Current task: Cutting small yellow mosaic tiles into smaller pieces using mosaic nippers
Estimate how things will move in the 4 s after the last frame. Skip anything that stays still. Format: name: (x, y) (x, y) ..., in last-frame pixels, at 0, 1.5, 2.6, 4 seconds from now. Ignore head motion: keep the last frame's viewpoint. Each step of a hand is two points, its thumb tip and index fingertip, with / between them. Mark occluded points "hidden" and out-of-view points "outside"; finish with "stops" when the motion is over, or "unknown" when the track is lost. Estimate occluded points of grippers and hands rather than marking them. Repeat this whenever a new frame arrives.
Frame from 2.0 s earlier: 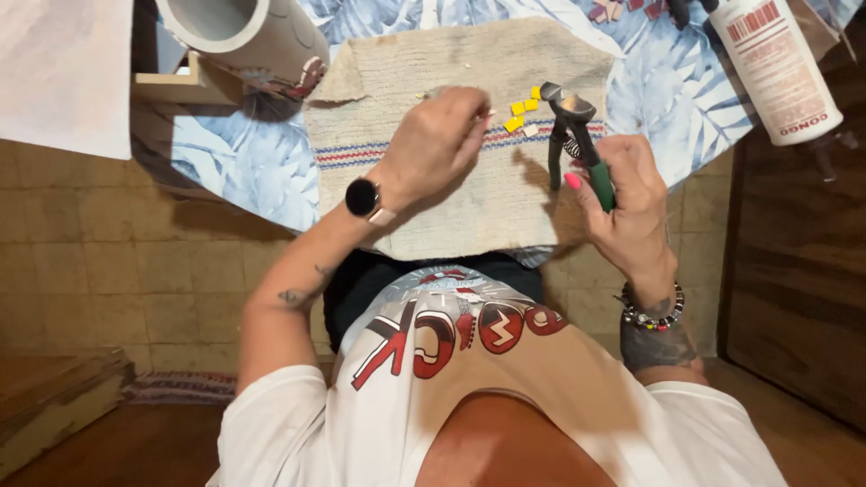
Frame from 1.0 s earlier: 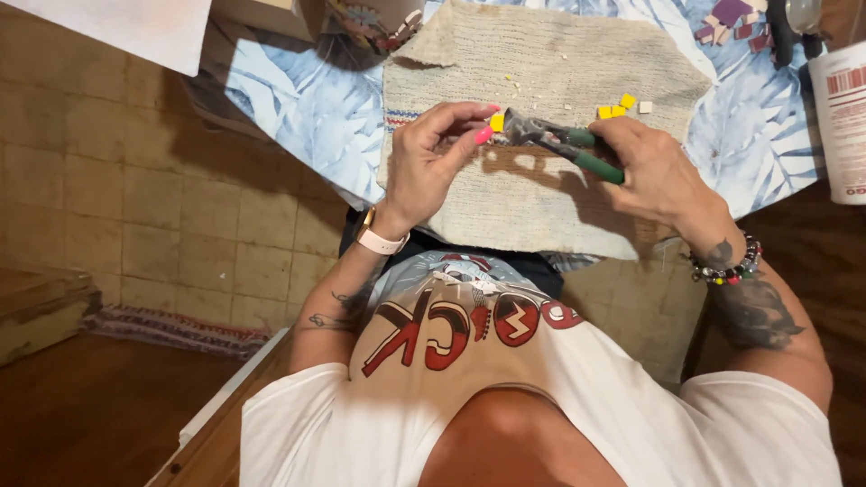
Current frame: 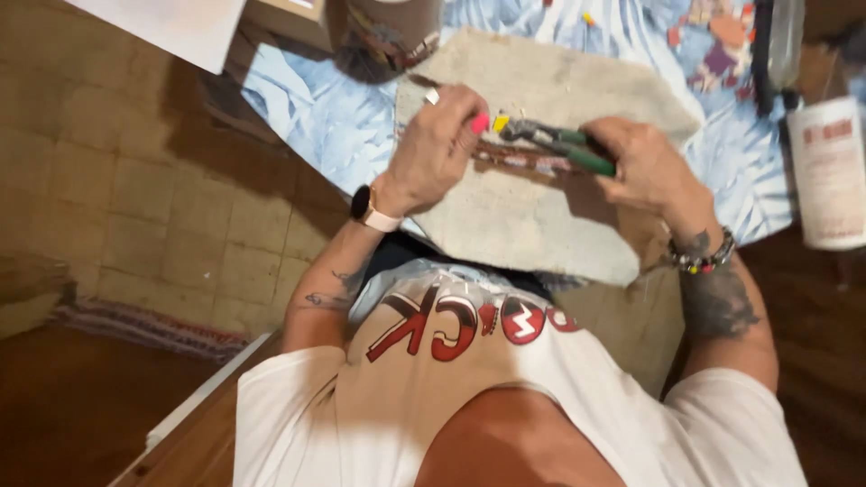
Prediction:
green-handled mosaic nippers: (556, 141) (553, 162) (545, 173) (547, 178)
small yellow mosaic tile piece: (501, 123) (496, 152) (496, 153) (502, 163)
left hand: (483, 121)/(484, 121) (490, 144)/(486, 159) (481, 147)/(493, 160) (495, 151)/(499, 169)
right hand: (595, 178)/(581, 135) (586, 190)/(584, 160) (579, 212)/(574, 176) (576, 211)/(575, 185)

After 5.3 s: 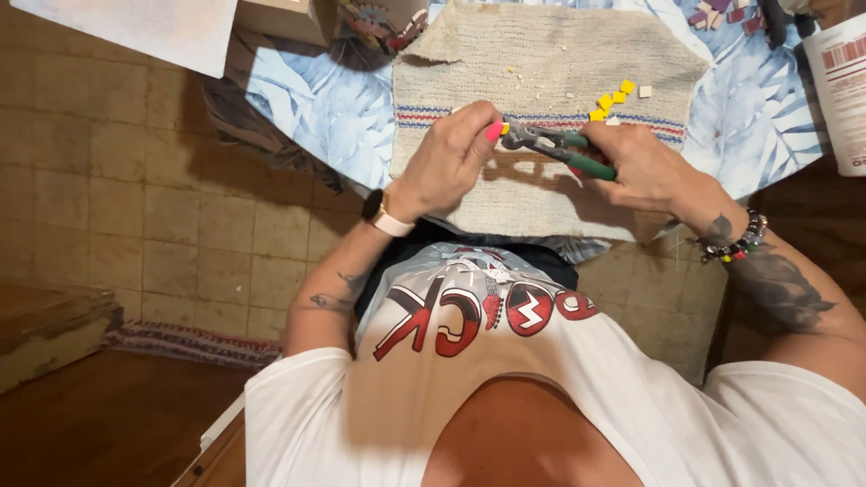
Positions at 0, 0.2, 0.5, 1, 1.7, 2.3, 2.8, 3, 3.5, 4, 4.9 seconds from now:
left hand: (497, 130)/(500, 139) (496, 125)/(501, 139) (494, 120)/(499, 141) (498, 127)/(499, 141) (496, 129)/(515, 135) (503, 111)/(493, 133) (491, 125)/(499, 139) (494, 125)/(499, 139) stops

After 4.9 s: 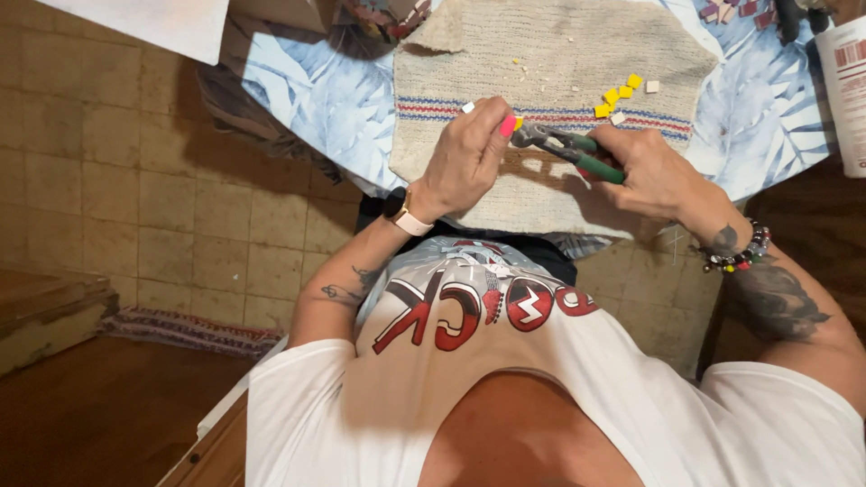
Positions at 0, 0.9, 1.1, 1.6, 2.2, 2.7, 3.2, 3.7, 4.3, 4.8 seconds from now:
green-handled mosaic nippers: (568, 147) (567, 149) (568, 149) (571, 147) (570, 149) (567, 147) (565, 149) (558, 147) (555, 148) (551, 151)
left hand: (505, 121)/(512, 134) (508, 127)/(511, 141) (506, 124)/(515, 142) (510, 128)/(509, 141) (507, 130)/(514, 145) (507, 128)/(511, 139) (504, 129)/(509, 142) (507, 128)/(498, 146) stops
right hand: (595, 180)/(586, 151) (593, 181)/(587, 154) (599, 181)/(594, 159) (601, 174)/(590, 148) (603, 177)/(594, 151) (602, 178)/(594, 159) (593, 170)/(590, 155) (595, 181)/(605, 165) (601, 180)/(599, 159) (597, 184)/(598, 163)

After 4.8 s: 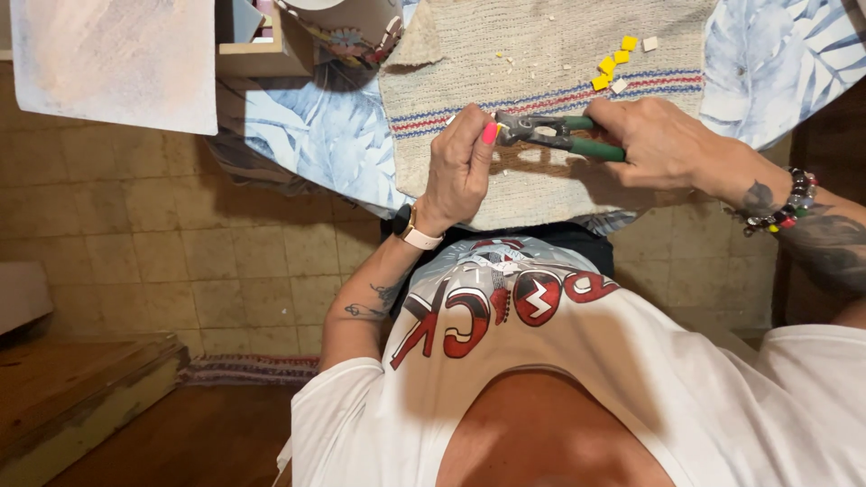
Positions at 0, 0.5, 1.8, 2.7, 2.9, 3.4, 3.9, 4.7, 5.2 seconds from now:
green-handled mosaic nippers: (556, 133) (559, 134) (559, 140) (538, 155) (537, 154) (556, 162) stops
small yellow mosaic tile piece: (499, 127) (502, 131) (500, 130) (484, 121) (492, 121) (552, 119) (559, 32) outside outside
left hand: (489, 128)/(492, 143) (494, 131)/(496, 149) (490, 133)/(496, 146) (471, 127)/(483, 143) (481, 131)/(492, 144) (546, 125)/(547, 126) (526, 39)/outside (515, 48)/(526, 17) (511, 47)/(522, 32)
right hand: (610, 158)/(606, 137) (608, 154)/(605, 136) (591, 171)/(579, 138) (559, 188)/(568, 120) (549, 194)/(566, 119) (561, 153)/(564, 103) outside outside outside

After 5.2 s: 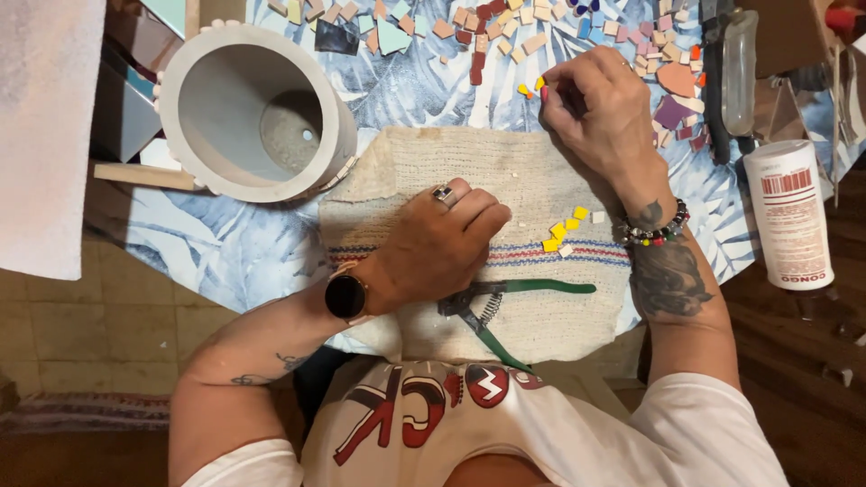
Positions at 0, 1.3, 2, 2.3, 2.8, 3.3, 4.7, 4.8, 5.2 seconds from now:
left hand: (479, 230)/(494, 222) (482, 230)/(498, 223) (480, 234)/(495, 225) (483, 234)/(494, 226) (484, 229)/(495, 224) (472, 219)/(491, 216) (478, 404)/(496, 368) (473, 411)/(492, 370) (440, 378)/(450, 356)
right hand: (552, 86)/(553, 77) (543, 85)/(534, 73) (541, 85)/(536, 73) (540, 85)/(534, 74) (546, 81)/(549, 73) (641, 169)/(637, 156) (504, 358)/(499, 356) (488, 376)/(495, 376) (456, 426)/(461, 433)

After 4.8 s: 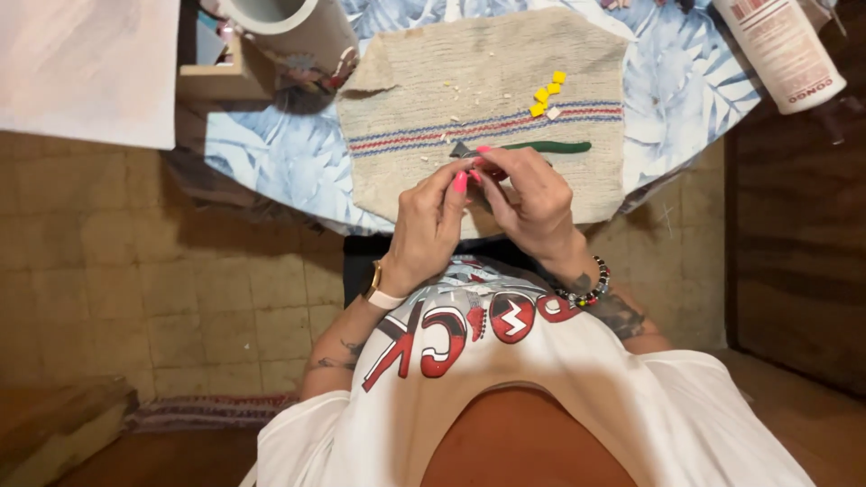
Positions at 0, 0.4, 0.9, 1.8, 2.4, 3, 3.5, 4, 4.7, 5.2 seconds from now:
green-handled mosaic nippers: (506, 162) (506, 162) (500, 170) (575, 124) (526, 146) (507, 153) (515, 157) (512, 153) (512, 144) (509, 146)
small yellow mosaic tile piece: hidden (447, 195) (417, 190) (437, 129) (437, 126) (433, 133) (443, 137) (439, 137) stops
left hand: (461, 179)/(477, 159) (440, 186)/(449, 176) (410, 181)/(421, 177) (431, 144)/(437, 114) (424, 120)/(427, 128) (423, 126)/(421, 141) (432, 132)/(439, 148) (428, 134)/(437, 147) stops
right hand: (478, 169)/(477, 154) (453, 206)/(452, 195) (473, 204)/(506, 202) (568, 154)/(582, 130) (550, 167)/(546, 140) (527, 172)/(518, 139) (536, 179)/(532, 146) (539, 174)/(534, 140) (538, 157)/(545, 146) (540, 175)/(520, 133)

